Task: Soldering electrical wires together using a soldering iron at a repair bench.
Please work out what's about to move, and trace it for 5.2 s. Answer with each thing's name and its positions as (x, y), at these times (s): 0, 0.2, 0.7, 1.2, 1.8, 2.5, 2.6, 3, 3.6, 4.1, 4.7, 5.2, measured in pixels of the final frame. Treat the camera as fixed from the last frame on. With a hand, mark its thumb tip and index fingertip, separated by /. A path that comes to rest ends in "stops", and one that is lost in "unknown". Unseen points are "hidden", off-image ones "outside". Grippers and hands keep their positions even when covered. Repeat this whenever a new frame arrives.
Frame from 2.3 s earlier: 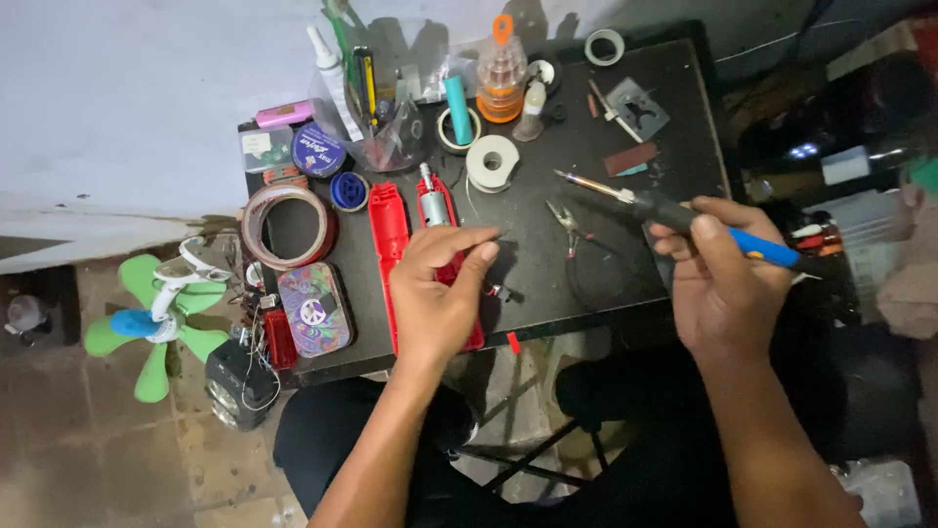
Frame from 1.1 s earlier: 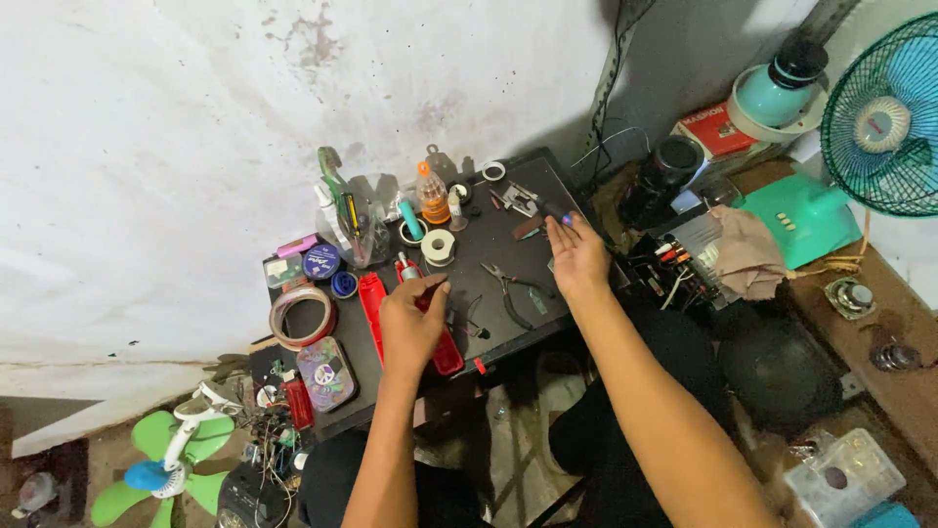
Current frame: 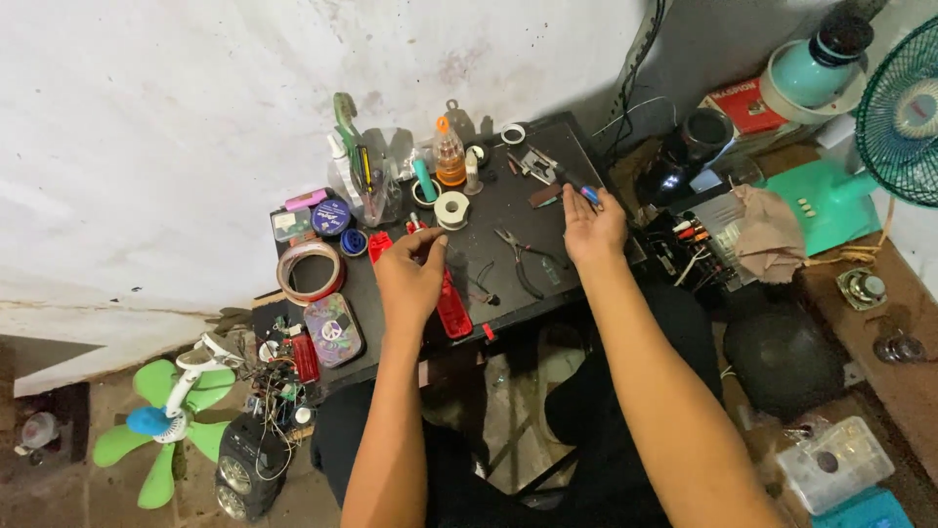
small flux bottle: (472, 175) (472, 175) (472, 175) (472, 175) (472, 175) (475, 164) (473, 161) (466, 209) stops
thin wires with small switch: (481, 289) (481, 288) (486, 289) (486, 295) (466, 275) (437, 249) stops
left hand: (442, 241)/(442, 232) (441, 243)/(442, 233) (477, 274)/(474, 263) (483, 276)/(481, 271) (456, 252)/(460, 246) (427, 231)/(428, 226) stops
right hand: (603, 189)/(592, 192) (604, 193)/(591, 193) (603, 194)/(590, 192) (607, 192)/(589, 198) (508, 197)/(511, 184) (470, 174)/(478, 159) (472, 176)/(477, 158) (471, 209)/(462, 198) stops

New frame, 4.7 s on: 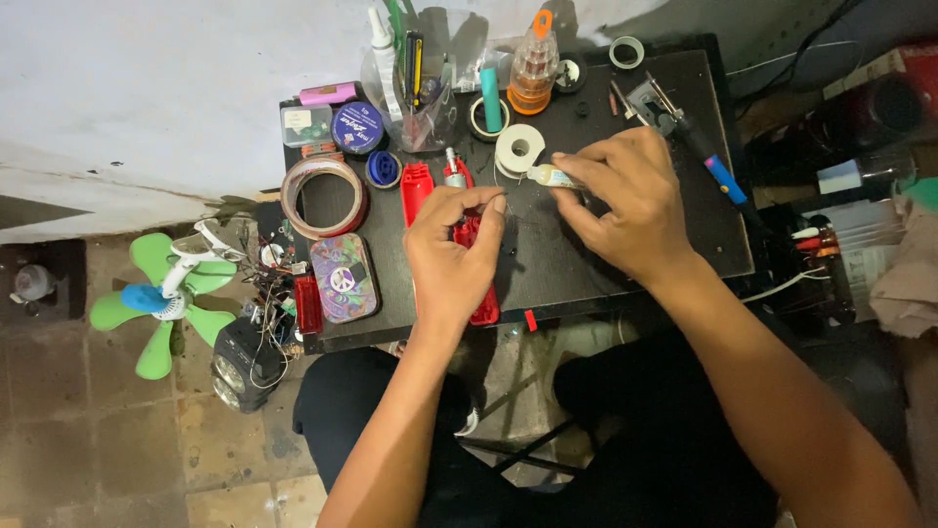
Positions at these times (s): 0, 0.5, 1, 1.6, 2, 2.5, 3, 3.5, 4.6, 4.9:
small flux bottle: (553, 176) (549, 179) (548, 180) (589, 100) (566, 90) (571, 136) (543, 194) (540, 196) (561, 99) (568, 98)
thin wires with small switch: (510, 233) (509, 234) (511, 235) (520, 253) (516, 259) (511, 256) (515, 256) (517, 256) (529, 268) (537, 274)
left hand: (497, 201)/(498, 190) (495, 199)/(496, 188) (496, 200)/(498, 189) (514, 209)/(519, 206) (509, 217)/(516, 213) (498, 214)/(506, 208) (506, 213)/(512, 210) (508, 214)/(514, 210) (528, 235)/(532, 227) (535, 244)/(541, 238)
right hand: (557, 175)/(554, 162) (556, 177)/(553, 161) (554, 179)/(552, 164) (582, 103)/(591, 91) (560, 100)/(564, 83) (562, 150)/(569, 125) (549, 195)/(543, 177) (543, 197)/(537, 181) (562, 105)/(561, 90) (569, 106)/(572, 79)

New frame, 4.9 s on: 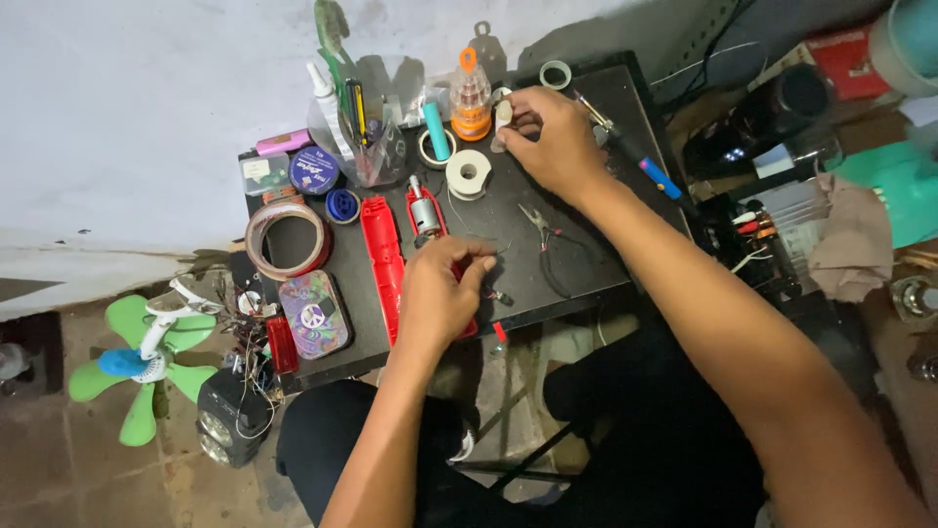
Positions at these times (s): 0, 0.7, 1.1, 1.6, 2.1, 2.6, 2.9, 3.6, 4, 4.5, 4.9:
black-handled pliers: (551, 241) (551, 241) (552, 241) (560, 278) (558, 276) (543, 268) stops
thin wires with small switch: (492, 286) (495, 294) (512, 273) (510, 273) (511, 272) (517, 271) (507, 264) stops
solder wire strand: (453, 208) (453, 208) (453, 208) (453, 208) (453, 208) (453, 208) (457, 210) (467, 213) (471, 215) (487, 220) (488, 216)
left hand: (488, 259)/(493, 252) (492, 270)/(495, 265) (509, 258)/(503, 246) (504, 254)/(496, 243) (502, 253)/(493, 242) (512, 254)/(506, 234) (490, 235)/(486, 218) (447, 235)/(449, 223) (464, 248)/(460, 214) (467, 229)/(464, 222) (478, 219)/(477, 217)
right hand: (504, 130)/(502, 106) (561, 208)/(560, 176) (553, 284)/(576, 229) (572, 316)/(573, 265) (572, 317)/(573, 268) (558, 310)/(562, 261) (549, 303)/(561, 254) (615, 238)/(609, 222) (600, 243)/(594, 227) (525, 230)/(516, 212) (500, 212)/(500, 212)

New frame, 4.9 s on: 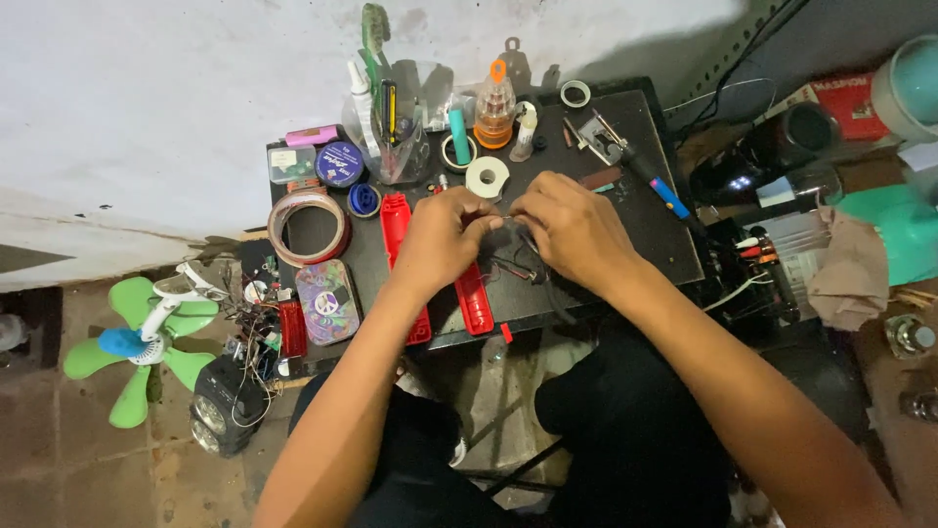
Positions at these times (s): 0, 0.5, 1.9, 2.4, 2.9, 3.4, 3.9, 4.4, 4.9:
blue and black soldering iron: (640, 169) (640, 169) (640, 169) (640, 169) (640, 169) (642, 170) (644, 170) (641, 168) (622, 217)
thin wires with small switch: (516, 267) (516, 267) (503, 263) (486, 257) (489, 258) (526, 272) stops
solder wire strand: (507, 217) (513, 205) (507, 198) (506, 197) (505, 195) (528, 228) (536, 233) stops
left hand: (499, 219)/(498, 217) (494, 205)/(511, 194) (491, 202)/(496, 196) (486, 199)/(488, 201) (484, 200)/(488, 199) (512, 229)/(515, 227) (521, 233)/(519, 236) stops
right hand: (519, 214)/(519, 214) (537, 197)/(535, 201) (511, 272)/(510, 262) (488, 262)/(484, 264) (490, 263)/(488, 265) (639, 186)/(654, 159) (641, 184)/(659, 162) (636, 177)/(650, 163) (627, 231)/(631, 207)

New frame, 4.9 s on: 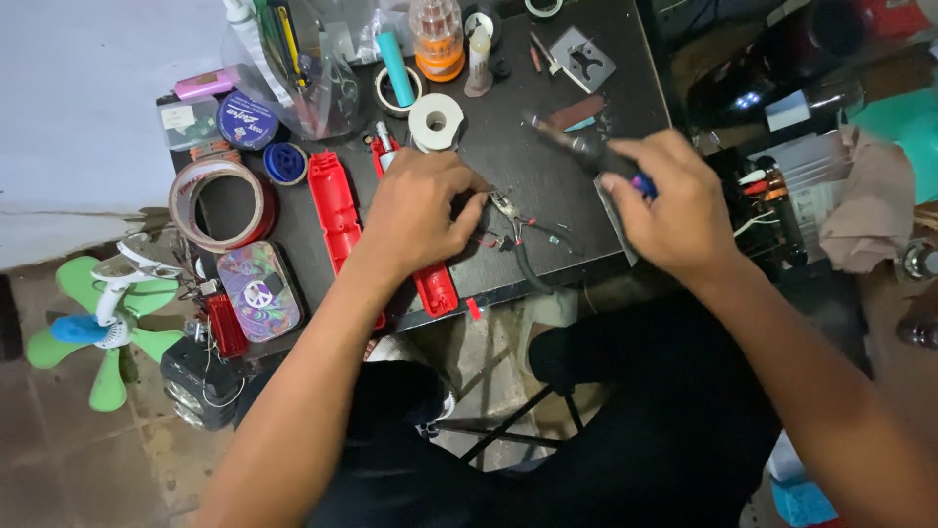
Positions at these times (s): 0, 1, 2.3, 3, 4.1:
blue and black soldering iron: (604, 160) (592, 217) stops
right hand: (608, 182)/(613, 152) (586, 220)/(596, 200) stops

